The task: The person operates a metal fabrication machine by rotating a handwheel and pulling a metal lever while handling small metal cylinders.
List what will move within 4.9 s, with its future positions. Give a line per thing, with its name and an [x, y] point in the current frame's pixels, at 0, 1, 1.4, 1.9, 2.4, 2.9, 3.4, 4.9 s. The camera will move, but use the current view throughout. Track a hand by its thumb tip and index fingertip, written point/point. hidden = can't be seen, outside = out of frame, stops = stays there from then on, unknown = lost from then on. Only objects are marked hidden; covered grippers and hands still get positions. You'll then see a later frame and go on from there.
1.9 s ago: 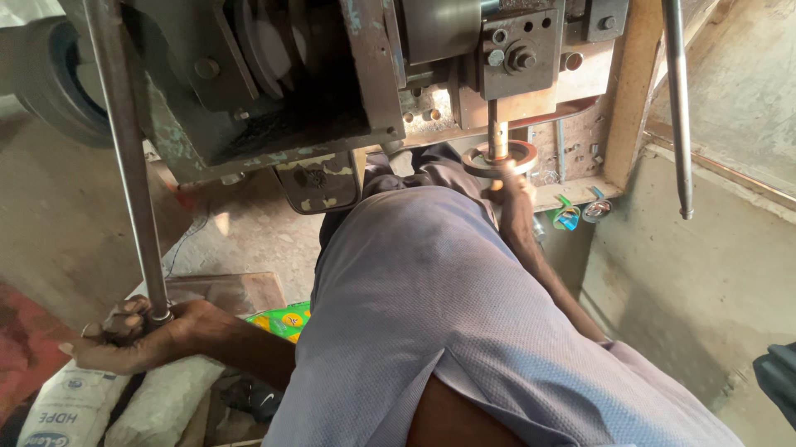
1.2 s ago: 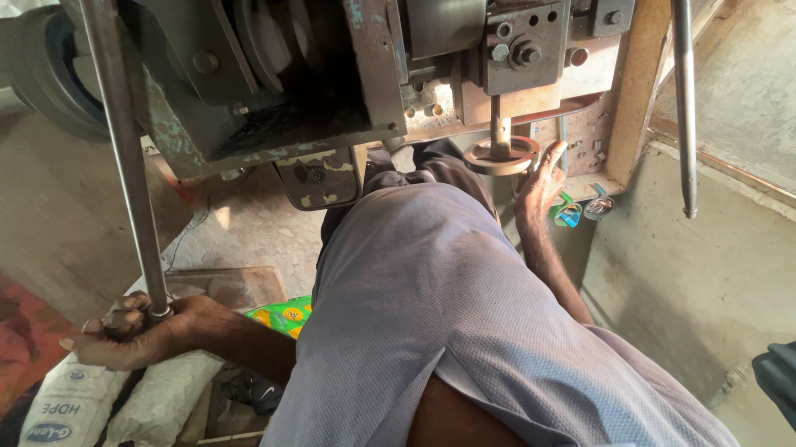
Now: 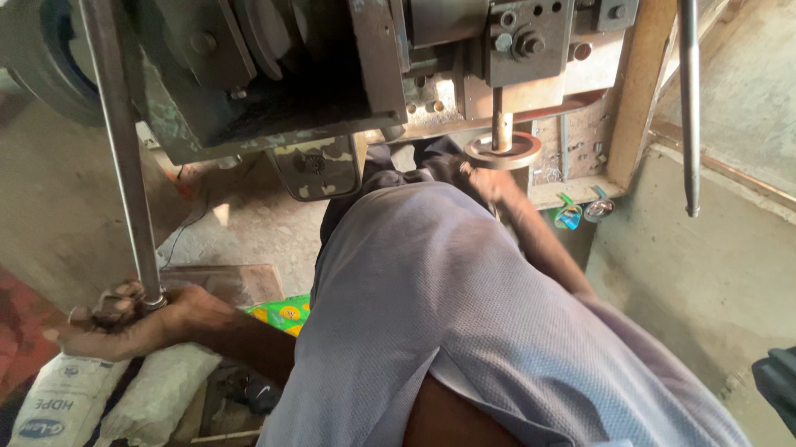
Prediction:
long steel lever: [124, 149] [130, 148] [124, 151] [135, 152] [146, 153] [149, 152] [120, 140] [128, 139]
left hand: [60, 333]/[102, 315] [68, 340]/[107, 317] [70, 338]/[98, 318] [65, 326]/[101, 312] [100, 325]/[147, 323] [106, 330]/[142, 318] [53, 331]/[97, 318] [62, 325]/[98, 311]
right hand: [463, 165]/[467, 158] [559, 148]/[524, 172] [564, 144]/[530, 173] [526, 158]/[516, 164] [508, 157]/[496, 145] [485, 153]/[480, 151] [498, 150]/[496, 144] [467, 171]/[466, 179]

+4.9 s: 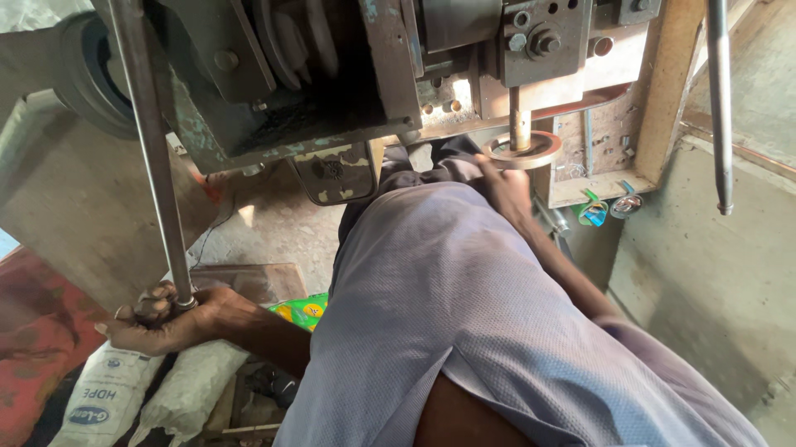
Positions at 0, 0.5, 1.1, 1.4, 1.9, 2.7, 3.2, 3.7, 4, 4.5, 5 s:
left hand: [102, 327]/[133, 314] [103, 334]/[138, 318] [98, 333]/[124, 311] [94, 328]/[126, 312] [96, 334]/[129, 316] [95, 329]/[128, 314] [124, 328]/[157, 316] [93, 333]/[125, 313] [95, 332]/[128, 315] [97, 336]/[126, 315] [102, 330]/[132, 313]
right hand: [486, 169]/[486, 177] [490, 173]/[483, 169] [538, 166]/[529, 156] [495, 169]/[492, 174] [580, 140]/[547, 170] [497, 150]/[493, 155] [513, 162]/[509, 160] [531, 152]/[524, 152] [528, 163]/[513, 169] [585, 140]/[544, 158] [518, 155]/[503, 158]

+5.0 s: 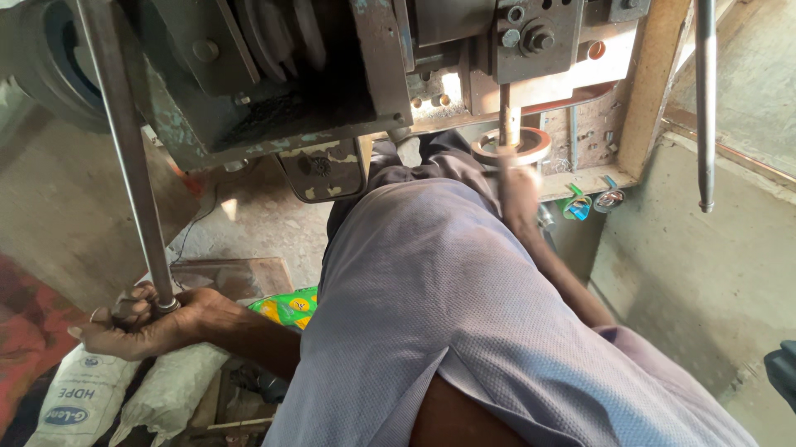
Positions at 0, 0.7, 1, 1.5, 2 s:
right hand: [507, 156]/[492, 158] [497, 160]/[495, 148] [478, 180]/[475, 177] [517, 157]/[502, 167] [573, 140]/[530, 158]

